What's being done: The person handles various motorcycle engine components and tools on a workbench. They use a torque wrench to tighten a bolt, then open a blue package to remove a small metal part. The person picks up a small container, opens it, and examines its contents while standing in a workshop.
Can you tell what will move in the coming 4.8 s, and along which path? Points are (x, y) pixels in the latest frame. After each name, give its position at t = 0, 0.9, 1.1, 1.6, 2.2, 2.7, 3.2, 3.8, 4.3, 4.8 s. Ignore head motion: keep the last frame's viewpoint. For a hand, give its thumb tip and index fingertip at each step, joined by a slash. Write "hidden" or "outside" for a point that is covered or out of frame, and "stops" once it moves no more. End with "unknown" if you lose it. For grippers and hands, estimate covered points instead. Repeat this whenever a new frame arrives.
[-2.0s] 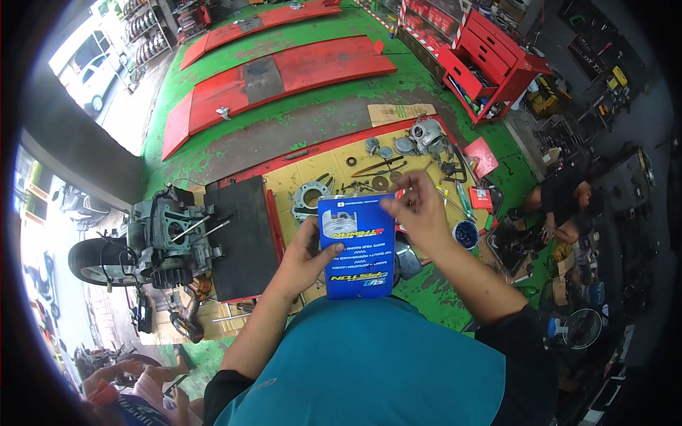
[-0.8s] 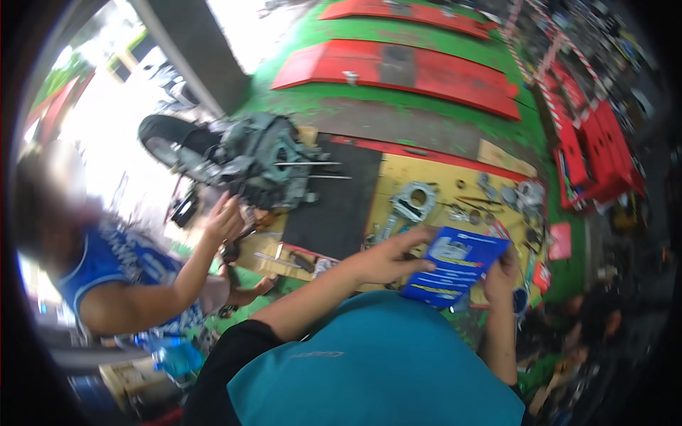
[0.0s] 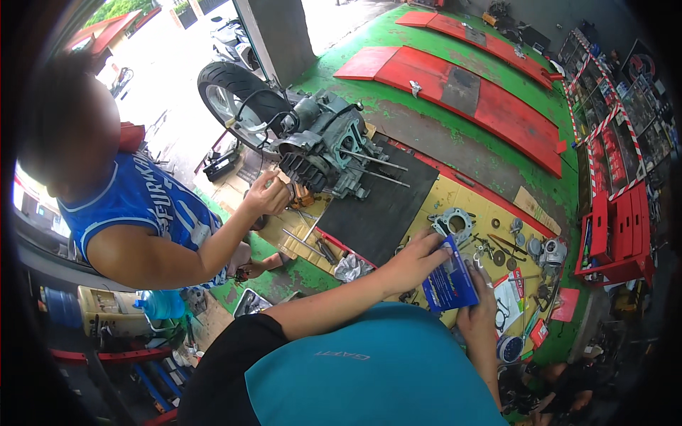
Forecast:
blue piston blister package: (449, 277) (401, 266) (398, 261) (401, 259) (410, 259) (428, 257) (428, 256) (417, 258) (410, 259) (425, 267)
silver piston: hidden (434, 240) (429, 242) (417, 252) (418, 259) (418, 261) (415, 268) (403, 280) (395, 283) (403, 289)
small orange RIK box: hidden (413, 259) (411, 254) (395, 260) hidden hidden hidden (419, 266) (414, 278) (422, 283)
left hand: (450, 257)/(446, 242) (392, 273)/(391, 239) (383, 268)/(391, 232) (371, 265)/(382, 236) (383, 269)/(384, 246) (405, 285)/(405, 243) (410, 287)/(411, 249) (401, 295)/(407, 258) (394, 298)/(396, 270) (400, 301)/(404, 277)
right hand: (469, 297)/(470, 267) (427, 274)/(420, 265) (422, 280)/(420, 272) (408, 274)/(435, 240) (408, 282)/(438, 252) (409, 283)/(442, 256) (403, 293)/(442, 263) (408, 288)/(450, 256) (406, 291)/(445, 256) (417, 300)/(464, 272)

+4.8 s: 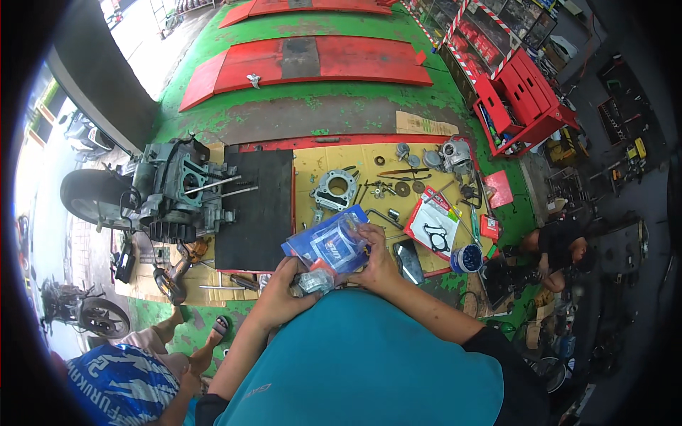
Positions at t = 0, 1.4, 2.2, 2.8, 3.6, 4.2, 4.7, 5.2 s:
blue piston blister package: (330, 243) (349, 153) stops
silver piston: (313, 282) (272, 270) (235, 254) (227, 257) (241, 273) (265, 287) (290, 306) (304, 309)
small orange RIK box: (323, 268) (295, 264) (276, 245) (273, 236) stops
small blue SUN box: hidden (291, 276) (283, 227) (289, 198) (271, 213) stops
clear plastic piston bag: (313, 282) (272, 270) (235, 253) (227, 257) (241, 272) (264, 287) (287, 308) (302, 312)
left hand: (318, 294)/(307, 270) (269, 269)/(272, 261) (234, 252)/(233, 252) (219, 255)/(226, 255) (248, 286)/(237, 269) (256, 286)/(256, 285) (285, 314)/(277, 302) (300, 323)/(291, 317)
right hand: (339, 280)/(362, 230) (340, 179)/(345, 172) (288, 232)/(291, 227) (294, 199)/(296, 193) (252, 279)/(246, 255) (270, 277)/(267, 274) (288, 292)/(287, 289) (301, 293)/(300, 289)

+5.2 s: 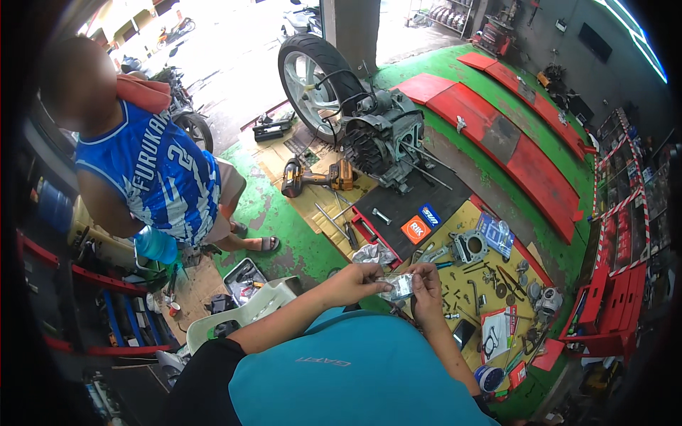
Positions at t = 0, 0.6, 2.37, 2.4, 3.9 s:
silver piston: (401, 286) (390, 254) (377, 246) (377, 247) (342, 226)
clear plastic piston bag: (397, 286) (393, 257) (370, 250) (371, 251) (408, 220)
left hand: (388, 291)/(383, 283) (374, 256)/(380, 244) (367, 248)/(375, 237) (367, 250)/(374, 239) (341, 215)/(341, 215)
right hand: (414, 274)/(414, 272) (411, 242)/(405, 238) (382, 253)/(386, 237) (383, 253)/(386, 237) (432, 224)/(424, 233)

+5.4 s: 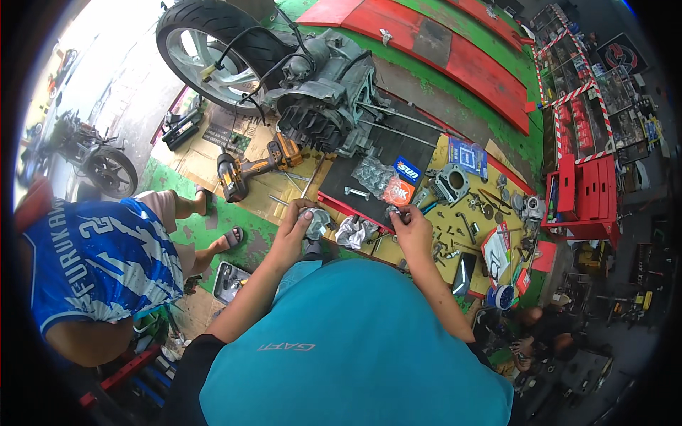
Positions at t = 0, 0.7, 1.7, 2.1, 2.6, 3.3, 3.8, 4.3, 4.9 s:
silver piston: (314, 222) (371, 231) (329, 214) (377, 214) (377, 207) (387, 207) (396, 208) stops
tiny clear packet of clips: (392, 212) hidden (391, 213) (398, 218) (431, 232) (443, 243) (446, 246) (441, 251) (428, 248)
left hand: (309, 212)/(315, 208) (368, 250)/(365, 203) (334, 228)/(333, 201) (373, 228)/(378, 199) (375, 222)/(378, 191) (431, 254)/(445, 219) (436, 249)/(448, 218) (437, 251)/(441, 241) (424, 247)/(424, 244)
right hand: (396, 214)/(402, 215) (370, 261)/(380, 209) (394, 224)/(404, 214) (394, 223)/(400, 221) (437, 239)/(439, 229) (451, 251)/(463, 231) (451, 258)/(462, 246) (450, 257)/(459, 249) (435, 255)/(439, 251)

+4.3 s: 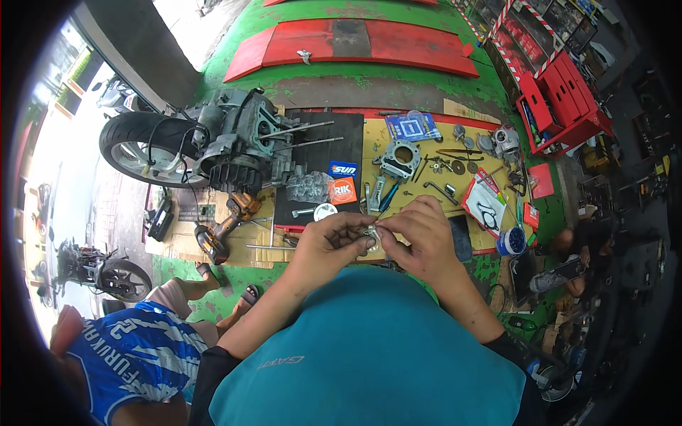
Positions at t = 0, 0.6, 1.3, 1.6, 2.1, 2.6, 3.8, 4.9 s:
tiny clear packet of clips: (372, 233) (365, 235) (347, 226) (354, 222) (349, 221) (348, 220) (337, 249) (357, 245)
left hand: (368, 236)/(371, 224) (360, 237)/(361, 233) (341, 209)/(343, 206) (340, 220)/(346, 205) (341, 221)/(342, 213) (343, 222)/(341, 210) (333, 247)/(334, 247) (341, 244)/(339, 240)
right hand: (383, 235)/(385, 225) (372, 239)/(376, 234) (362, 236)/(365, 235) (373, 217)/(374, 194) (357, 228)/(352, 215) (357, 225)/(354, 222) (347, 246)/(348, 248) (353, 239)/(352, 236)

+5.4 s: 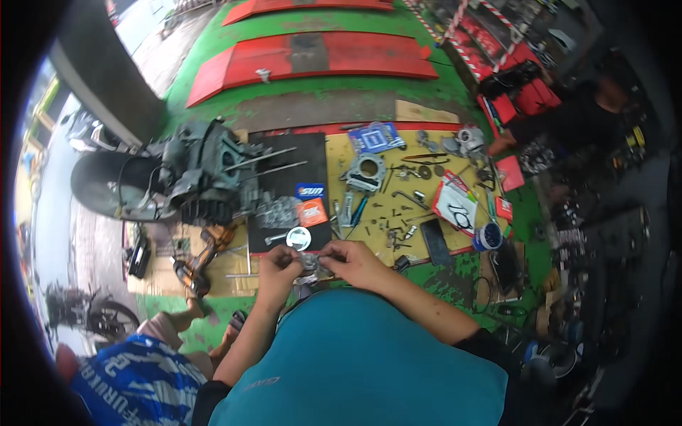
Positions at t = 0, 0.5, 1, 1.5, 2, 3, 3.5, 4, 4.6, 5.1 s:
tiny clear packet of clips: (309, 260) (345, 260) (376, 260) (376, 260) (376, 260) hidden hidden hidden hidden hidden
black hose assembly with fittings: hidden (387, 275) (387, 275) (387, 275) (380, 276) (388, 241) (364, 227) stops
left hand: (301, 261)/(298, 258) (339, 262)/(337, 257) (359, 255)/(361, 252) (367, 274)/(360, 271) (372, 284)/(359, 284) (382, 247)/(364, 230) (367, 239)/(347, 223) (377, 278)/(376, 270) (380, 281)/(377, 280) (314, 264)/(305, 258)
right hand: (324, 260)/(324, 259) (435, 223)/(433, 224) (482, 242)/(481, 243) (439, 259)/(439, 261) (394, 281)/(396, 281) (406, 233)/(402, 233) (380, 225)/(377, 225) (409, 264)/(407, 266) (385, 275)/(383, 275) (342, 247)/(343, 246)

